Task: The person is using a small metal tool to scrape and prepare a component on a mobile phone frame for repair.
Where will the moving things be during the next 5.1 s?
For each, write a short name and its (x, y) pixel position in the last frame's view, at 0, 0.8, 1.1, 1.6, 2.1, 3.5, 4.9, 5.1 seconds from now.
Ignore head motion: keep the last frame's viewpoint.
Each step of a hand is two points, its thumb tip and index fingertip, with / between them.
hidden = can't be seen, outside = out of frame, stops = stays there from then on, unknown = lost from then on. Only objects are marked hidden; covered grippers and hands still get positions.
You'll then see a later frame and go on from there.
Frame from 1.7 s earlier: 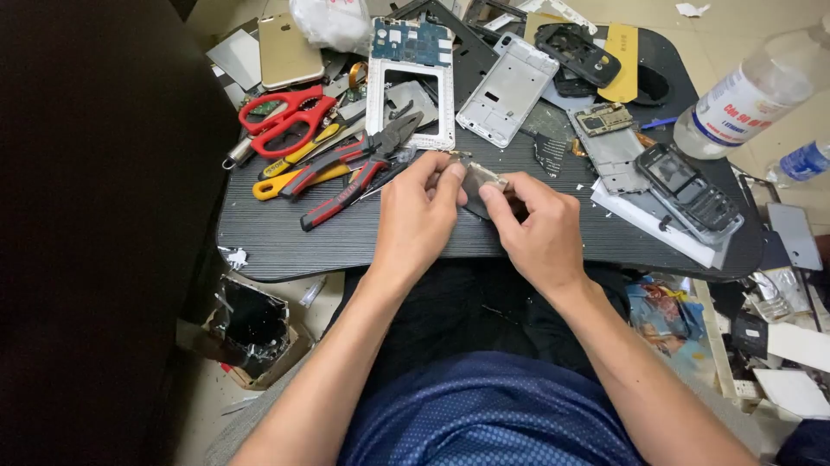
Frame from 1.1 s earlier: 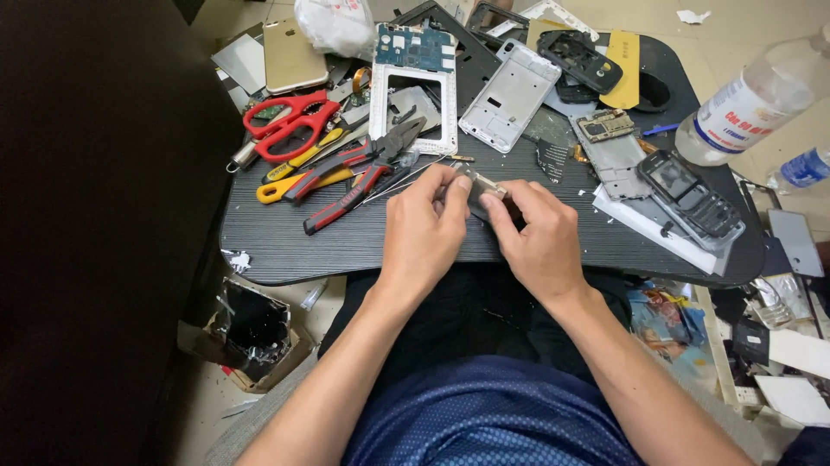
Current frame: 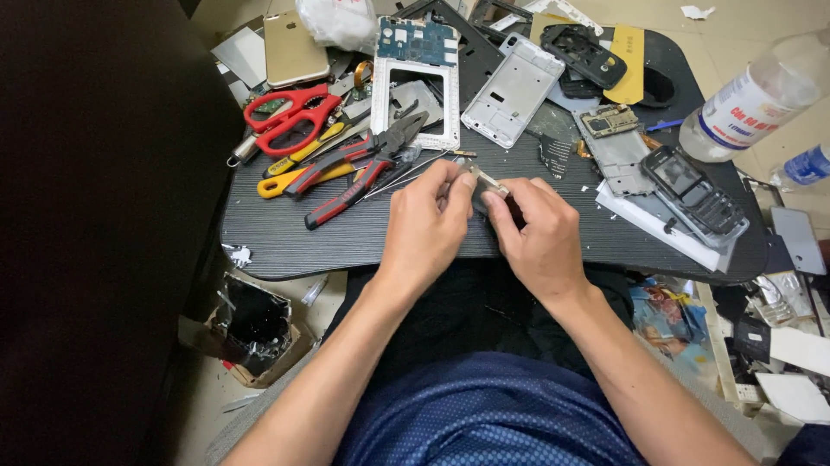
right hand: (489, 190)/(491, 195) (490, 189)/(491, 196) (490, 190)/(493, 197) (490, 189)/(494, 193) (490, 190)/(492, 197) (489, 189)/(491, 192) (485, 191)/(479, 177) (484, 192)/(479, 178)

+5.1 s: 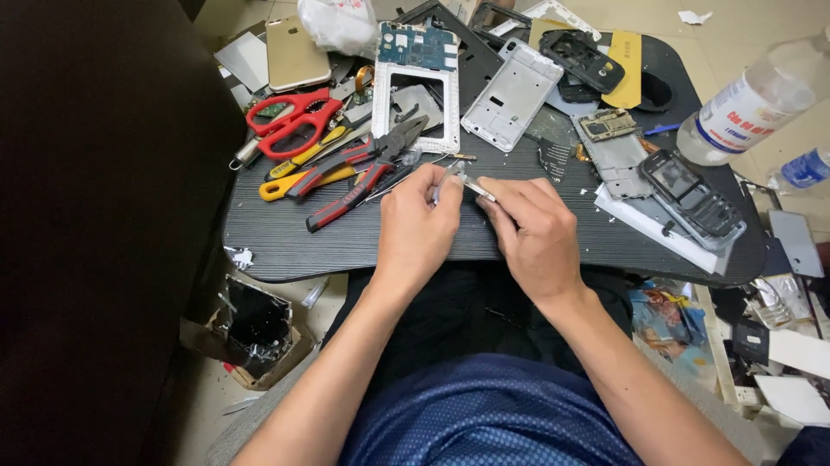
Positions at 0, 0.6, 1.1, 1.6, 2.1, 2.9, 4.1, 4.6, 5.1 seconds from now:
small rectangular phone screen panel: (479, 190) (502, 181) (509, 183) (503, 178) (499, 180) stops
small metal razor blade: (456, 171) (457, 167) (463, 173) (501, 181) (496, 181) (493, 178) (491, 180) (484, 183) (482, 180)
left hand: (452, 183)/(461, 196) (452, 178)/(464, 192) (458, 182)/(471, 190) (496, 188)/(504, 197) (492, 188)/(497, 200) (489, 185)/(494, 198) stops
right hand: (483, 195)/(477, 181) (507, 188)/(496, 177) (501, 198)/(522, 134) (494, 185)/(511, 220) (490, 185)/(504, 219) stops

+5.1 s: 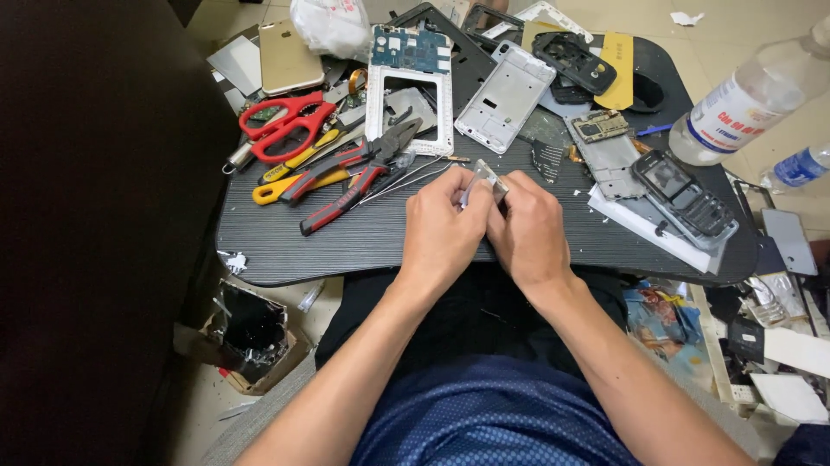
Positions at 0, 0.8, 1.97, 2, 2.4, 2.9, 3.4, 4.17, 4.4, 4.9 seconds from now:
small metal razor blade: (476, 181) (491, 190) (484, 187) (484, 186) (481, 188) hidden hidden (473, 187) stops
left hand: (479, 186)/(489, 203) (488, 196)/(492, 214) (481, 192)/(487, 208) (482, 193)/(488, 209) (477, 192)/(485, 205) (471, 195)/(475, 202) (475, 198)/(476, 205) (478, 205)/(482, 219) (473, 199)/(481, 213) (472, 196)/(480, 210)
right hand: (481, 189)/(497, 218) (490, 189)/(494, 211) (480, 193)/(493, 212) (480, 193)/(493, 212) (477, 194)/(486, 210) (466, 201)/(471, 202) (470, 200)/(477, 210) (472, 198)/(484, 217) stops

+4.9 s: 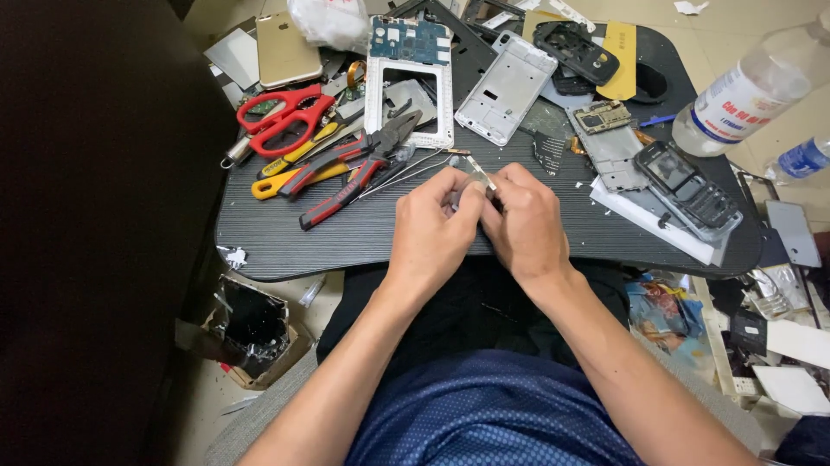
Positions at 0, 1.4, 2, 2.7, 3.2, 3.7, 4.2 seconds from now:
small metal razor blade: (476, 179) (470, 184) (459, 170) (453, 164) (459, 166) stops
left hand: (472, 189)/(481, 204) (468, 193)/(481, 205) (452, 178)/(464, 189) (447, 175)/(458, 180) (453, 178)/(465, 183) stops
right hand: (474, 188)/(486, 208) (473, 191)/(472, 184) (468, 186)/(464, 180) stops

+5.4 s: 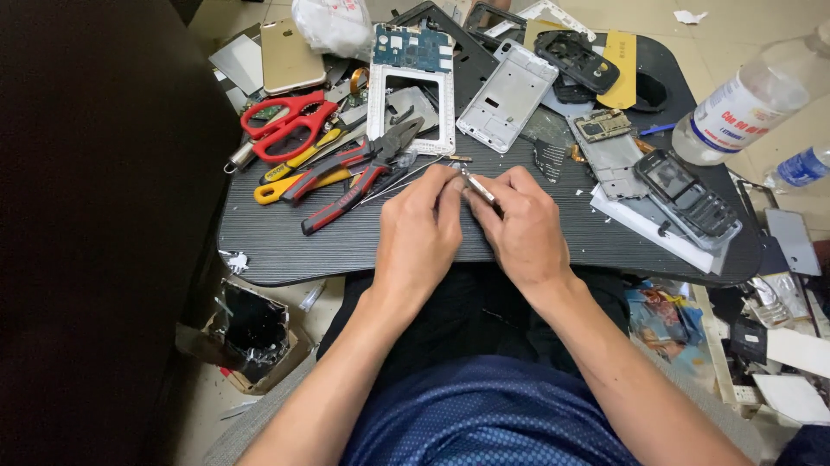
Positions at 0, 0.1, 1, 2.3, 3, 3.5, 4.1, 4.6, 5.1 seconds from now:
small metal razor blade: (460, 173) (460, 173) (457, 179) (464, 182) (430, 161) (453, 184) stops
left hand: (454, 182)/(464, 183) (454, 181)/(464, 183) (451, 190)/(459, 196) (465, 194)/(473, 198) (426, 172)/(443, 178) (441, 196)/(450, 181) (439, 187)/(446, 186) (438, 188)/(439, 190) (436, 189)/(437, 192)
right hand: (470, 193)/(466, 181) (469, 194)/(466, 179) (468, 193)/(465, 178) (471, 195)/(464, 184) (450, 207)/(473, 168) (468, 213)/(478, 169) (466, 212)/(472, 171) stops

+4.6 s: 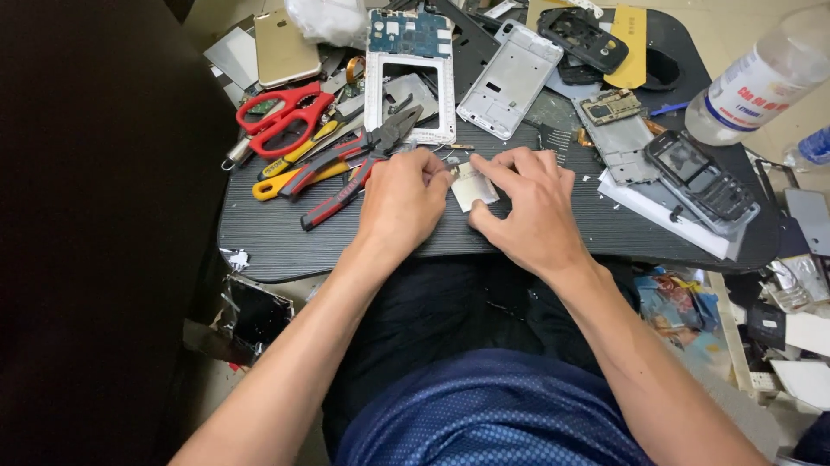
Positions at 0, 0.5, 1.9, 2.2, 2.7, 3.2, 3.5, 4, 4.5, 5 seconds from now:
small metal razor blade: (453, 173) (452, 175) (454, 173) (461, 185) (458, 173) (465, 186) (464, 178) (463, 187) (454, 174) (466, 195)
left hand: (442, 181)/(443, 183) (440, 182)/(441, 184) (441, 181)/(443, 181) (449, 195)/(448, 194) (446, 182)/(446, 185) (453, 198)/(453, 198) (454, 191)/(453, 191) (449, 198)/(450, 199) (441, 185)/(443, 185) (453, 206)/(452, 207)

